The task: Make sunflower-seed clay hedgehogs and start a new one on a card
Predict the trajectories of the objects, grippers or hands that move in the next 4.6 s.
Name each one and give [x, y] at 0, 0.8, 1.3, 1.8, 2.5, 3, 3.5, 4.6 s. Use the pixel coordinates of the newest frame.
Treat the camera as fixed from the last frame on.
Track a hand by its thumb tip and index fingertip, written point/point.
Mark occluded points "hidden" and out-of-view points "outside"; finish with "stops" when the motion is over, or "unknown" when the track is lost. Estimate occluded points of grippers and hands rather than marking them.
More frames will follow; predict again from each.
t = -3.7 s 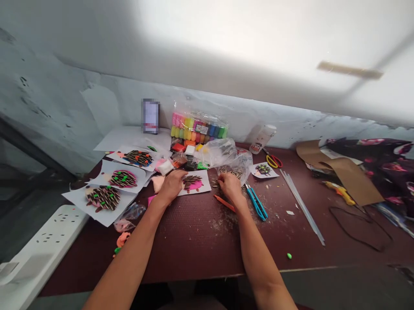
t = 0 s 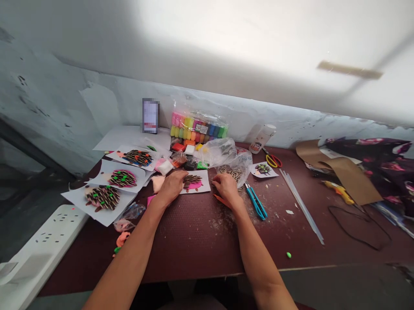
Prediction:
striped sunflower seed: [212, 181] [207, 178] [198, 177] [196, 179] [195, 181] [194, 182] hidden hidden
left hand: [180, 179]/[189, 175] [180, 178]/[190, 172] [196, 179]/[197, 182] [190, 176]/[194, 177] [179, 178]/[187, 175] stops
right hand: [215, 181]/[213, 181] [207, 177]/[208, 178] [198, 177]/[197, 180] [198, 181]/[195, 182] [197, 183]/[192, 183] [195, 183]/[192, 183] [194, 183]/[190, 183] [216, 185]/[214, 185]

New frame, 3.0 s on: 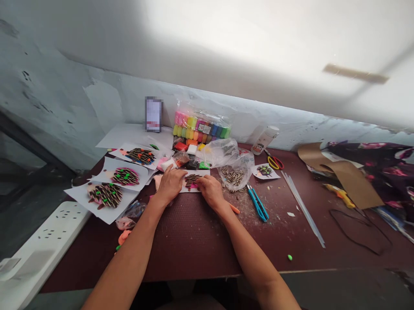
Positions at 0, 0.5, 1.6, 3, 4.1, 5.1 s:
striped sunflower seed: hidden hidden [216, 184] [200, 181] [198, 184] [196, 183]
right hand: [197, 183]/[193, 183] [196, 182]/[192, 183] [218, 186]/[216, 185] [203, 183]/[199, 183] [200, 183]/[198, 184] [196, 184]/[196, 185]

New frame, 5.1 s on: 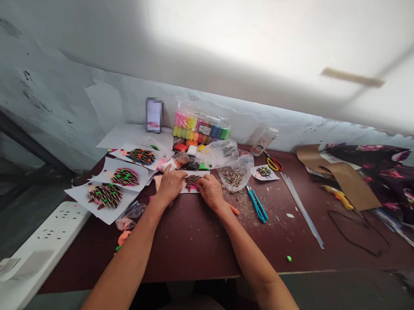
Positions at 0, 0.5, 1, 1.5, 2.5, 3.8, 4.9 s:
striped sunflower seed: hidden hidden hidden hidden [216, 181] [204, 181] hidden
right hand: [196, 184]/[196, 185] [196, 183]/[196, 185] [197, 182]/[196, 184] [225, 178]/[223, 179] [220, 181]/[217, 181] [207, 182]/[205, 184] [216, 177]/[214, 178]

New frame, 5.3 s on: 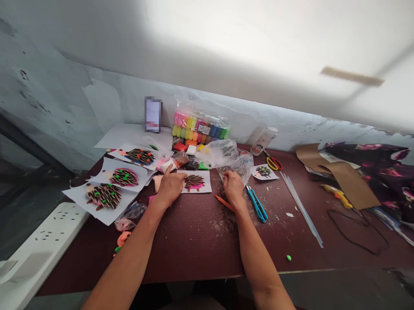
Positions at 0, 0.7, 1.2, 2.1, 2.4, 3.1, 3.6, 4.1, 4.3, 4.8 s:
striped sunflower seed: hidden [223, 173] [204, 181] [202, 183] [202, 182] [201, 182] hidden hidden hidden hidden
right hand: [226, 176]/[223, 175] [224, 175]/[221, 174] [208, 183]/[204, 183] [205, 184]/[202, 185] [205, 184]/[202, 185] [203, 183]/[201, 186] [225, 175]/[223, 176] [226, 179]/[225, 180] [225, 181]/[222, 182] [208, 182]/[207, 185]

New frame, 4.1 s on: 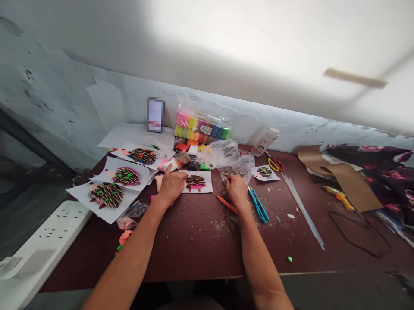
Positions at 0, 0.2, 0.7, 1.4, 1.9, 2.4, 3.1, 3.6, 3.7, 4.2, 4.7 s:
striped sunflower seed: hidden hidden [208, 181] [201, 179] [200, 177] [197, 183] [195, 186] hidden hidden hidden hidden
right hand: [227, 179]/[226, 181] [226, 181]/[224, 182] [209, 182]/[209, 185] [201, 181]/[200, 182] [203, 181]/[198, 179] [199, 184]/[196, 185] [197, 185]/[195, 187] [196, 185]/[194, 187] [195, 185]/[194, 187] [204, 181]/[201, 182] [224, 179]/[217, 174]

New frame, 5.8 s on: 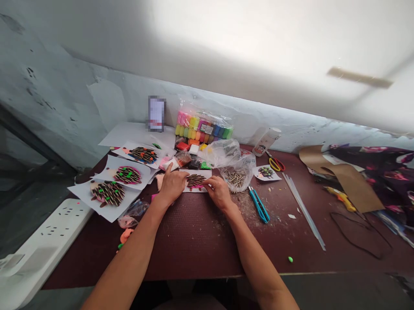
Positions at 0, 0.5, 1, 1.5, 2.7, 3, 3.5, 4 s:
striped sunflower seed: hidden hidden hidden hidden [215, 177] [208, 180] [204, 183] [203, 184]
right hand: [204, 183]/[200, 185] [203, 185]/[199, 186] [201, 185]/[199, 188] [202, 184]/[202, 186] [217, 176]/[213, 176] [209, 179]/[208, 180] [207, 186]/[204, 187] [205, 185]/[202, 186]

